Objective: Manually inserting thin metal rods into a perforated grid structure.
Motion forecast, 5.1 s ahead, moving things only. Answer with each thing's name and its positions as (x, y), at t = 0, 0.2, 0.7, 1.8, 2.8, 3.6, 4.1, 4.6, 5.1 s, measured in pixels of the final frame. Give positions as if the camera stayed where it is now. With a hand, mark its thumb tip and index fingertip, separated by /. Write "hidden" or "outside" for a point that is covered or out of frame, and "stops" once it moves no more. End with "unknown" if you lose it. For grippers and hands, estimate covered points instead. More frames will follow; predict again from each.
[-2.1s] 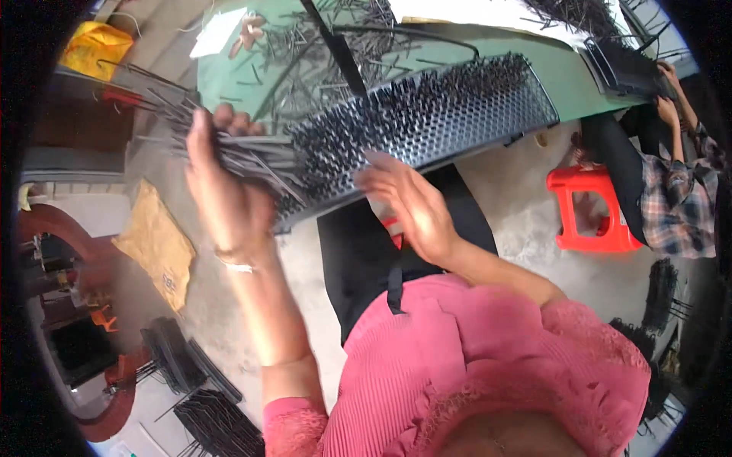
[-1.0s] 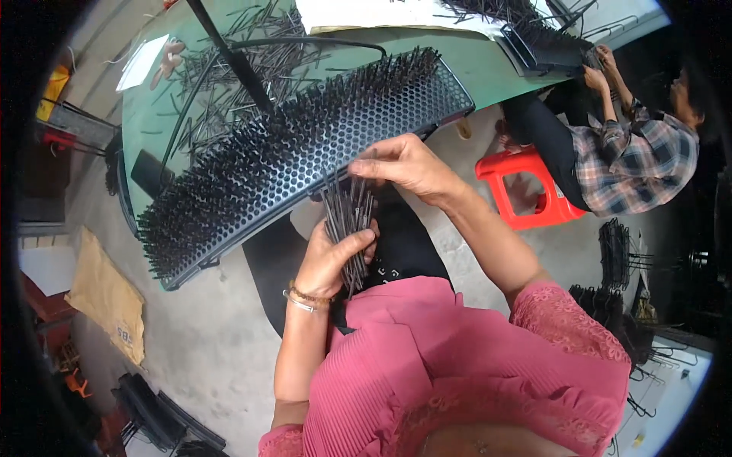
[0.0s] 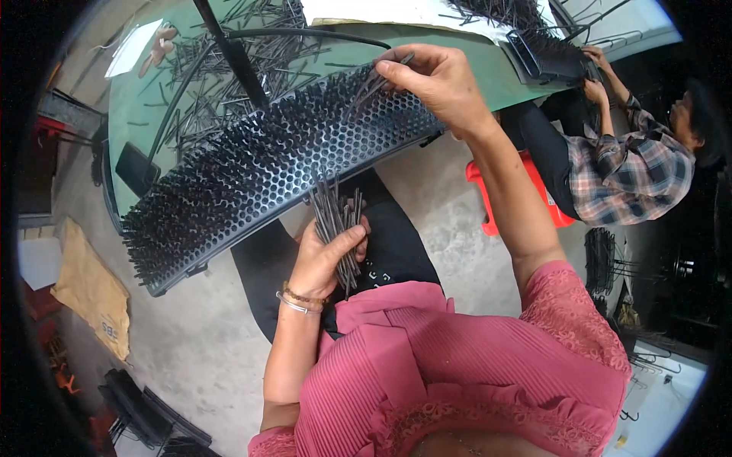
small pinch of thin dark rods: (375, 85) (372, 89) (355, 105) hidden hidden hidden hidden hidden hidden
right hand: (381, 72)/(378, 64) (375, 81)/(371, 72) (362, 99)/(356, 89) (347, 122)/(336, 95) (351, 105)/(343, 83) (347, 115)/(337, 83) (355, 114)/(354, 100) (351, 120)/(357, 112) (373, 76)/(376, 70)

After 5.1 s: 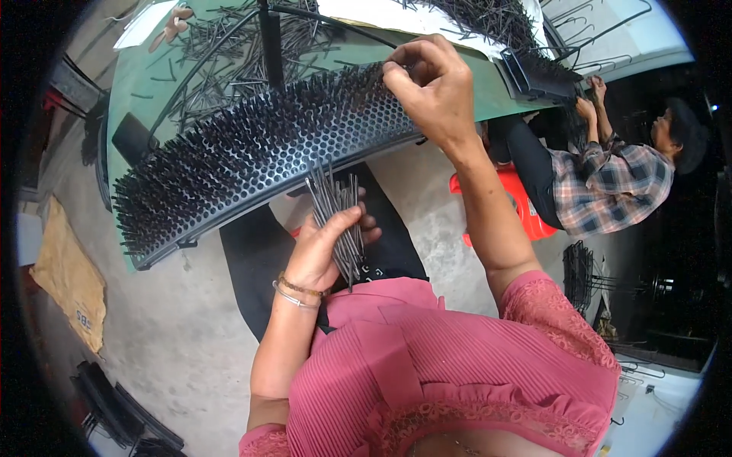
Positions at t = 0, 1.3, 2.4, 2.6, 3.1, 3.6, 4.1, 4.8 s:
bundle of thin dark metal rods: (340, 217) (340, 207) (336, 211) (337, 219) (326, 230) (309, 231) (318, 232) (292, 231)
left hand: (357, 209)/(360, 194) (370, 205)/(367, 187) (361, 205)/(360, 197) (363, 220)/(362, 208) (345, 225)/(349, 209) (330, 224)/(331, 210) (340, 222)/(340, 213) (286, 202)/(297, 191)
right hand: (389, 68)/(393, 63) (346, 155)/(343, 148) (359, 107)/(360, 92) (330, 170)/(326, 168) (345, 97)/(343, 84) (343, 97)/(343, 83) (332, 124)/(327, 107) (337, 239)/(321, 233)

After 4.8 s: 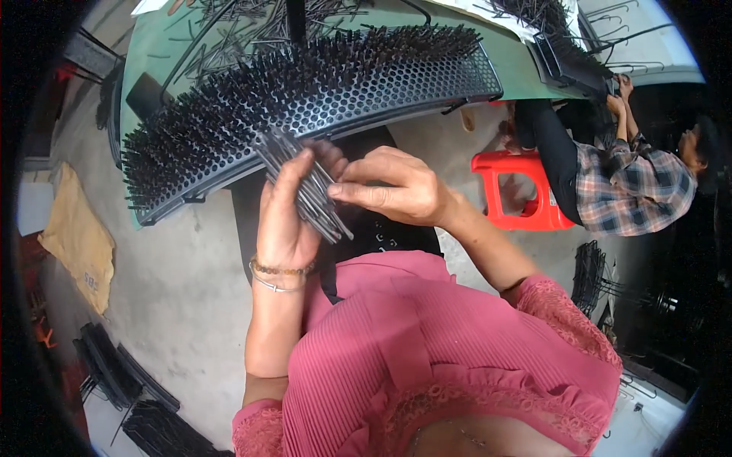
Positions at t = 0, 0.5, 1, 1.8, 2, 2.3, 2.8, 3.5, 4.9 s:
bundle of thin dark metal rods: (305, 186) (317, 193) (316, 190) (308, 190) (312, 193) (309, 193) (307, 191) (312, 194) (316, 199)
small pinch of thin dark rods: hidden hidden (351, 155) (348, 117) (318, 72) (304, 81) hidden hidden hidden
small pinch of thin dark rods: hidden hidden hidden hidden hidden hidden hidden (341, 103) (315, 89)
left hand: (301, 154)/(314, 145) (314, 165)/(335, 153) (331, 175)/(341, 164) (325, 182)/(332, 176) (325, 185)/(331, 172) (325, 186)/(331, 171) (330, 184)/(333, 178) (334, 176)/(340, 165) (338, 183)/(339, 171)
right hand: (354, 199)/(337, 188) (365, 198)/(353, 189) (370, 127)/(366, 116) (355, 104)/(352, 83) (326, 74)/(327, 40) (307, 86)/(305, 62) (309, 96)/(306, 79) (345, 83)/(340, 76) (323, 79)/(321, 64)

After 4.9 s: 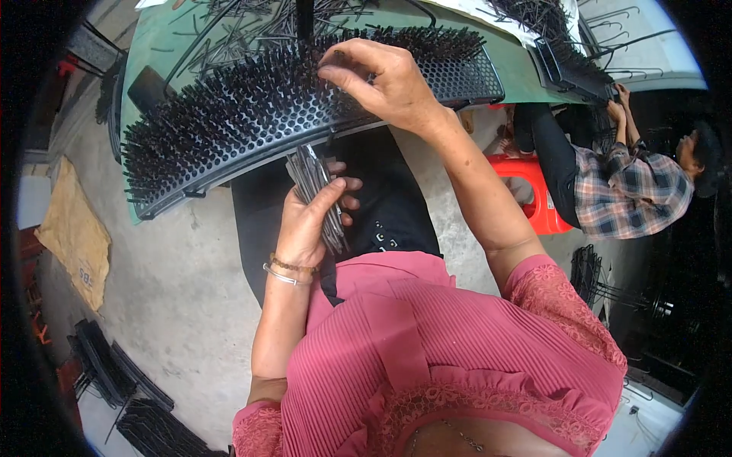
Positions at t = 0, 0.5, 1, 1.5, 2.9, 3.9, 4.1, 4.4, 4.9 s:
bundle of thin dark metal rods: (318, 197) (319, 198) (331, 197) (333, 196) (340, 198) (303, 184) (300, 178) (310, 188) (275, 196)
left hand: (341, 180)/(341, 169) (342, 183)/(342, 169) (354, 185)/(353, 170) (355, 187)/(358, 169) (354, 189)/(365, 177) (336, 174)/(327, 156) (326, 173)/(330, 163) (338, 188)/(342, 174) (287, 177)/(294, 167)
right hand: (330, 75)/(328, 61) (317, 88)/(319, 69) (318, 95)/(306, 79) (326, 80)/(323, 63) (336, 80)/(320, 64) (350, 170)/(314, 162) (346, 161)/(328, 152) (325, 165)/(321, 161) (335, 99)/(329, 97)

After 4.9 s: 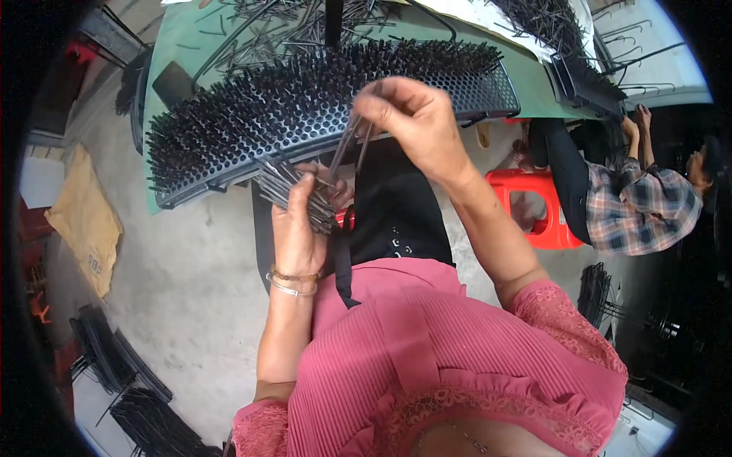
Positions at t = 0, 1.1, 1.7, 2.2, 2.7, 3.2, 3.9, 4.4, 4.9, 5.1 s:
bundle of thin dark metal rods: (297, 194) (322, 195) (322, 194) (326, 194) (329, 193) (324, 189) (324, 190) (322, 190) (328, 186) (326, 180)
small pinch of thin dark rods: (356, 131) (308, 101) (315, 105) (310, 110) hidden hidden hidden hidden hidden hidden
left hand: (311, 177)/(317, 168) (341, 187)/(347, 180) (342, 188)/(347, 180) (348, 187)/(352, 179) (352, 188)/(357, 178) (345, 183)/(350, 178) (345, 188)/(349, 173) (343, 187)/(347, 170) (352, 181)/(358, 169) (350, 168)/(355, 157)
right hand: (361, 105)/(355, 103) (315, 90)/(314, 78) (318, 94)/(324, 83) (310, 109)/(316, 94) (314, 103)/(315, 84) (325, 87)/(326, 78) (317, 104)/(323, 91) (319, 107)/(324, 93) (346, 148)/(349, 144) (371, 89)/(367, 77)

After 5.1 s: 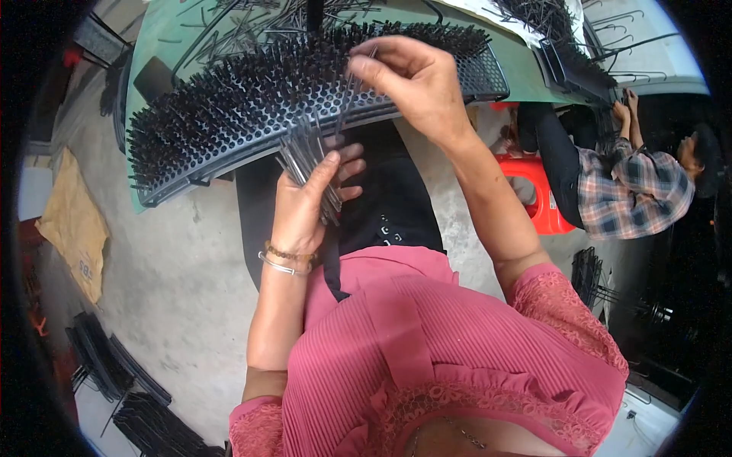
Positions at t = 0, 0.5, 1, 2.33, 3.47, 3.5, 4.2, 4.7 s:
bundle of thin dark metal rods: (311, 167) (316, 173) (318, 177) (301, 189) stops
small pinch of thin dark rods: (350, 91) (328, 67) hidden hidden hidden hidden hidden hidden
small pinch of thin dark rods: hidden hidden hidden (303, 79) (265, 102) (265, 102) hidden hidden
left hand: (336, 154)/(340, 143) (335, 164)/(342, 153) (336, 170)/(345, 157) (323, 184)/(330, 166) (327, 187)/(332, 170) (327, 187)/(332, 170) (327, 188)/(332, 170) (322, 178)/(333, 169)
right hand: (355, 70)/(352, 59) (335, 61)/(339, 44) (327, 90)/(323, 74) (308, 63)/(305, 50) (272, 110)/(265, 90) (271, 112)/(263, 91) (273, 105)/(272, 94) (270, 103)/(268, 92)

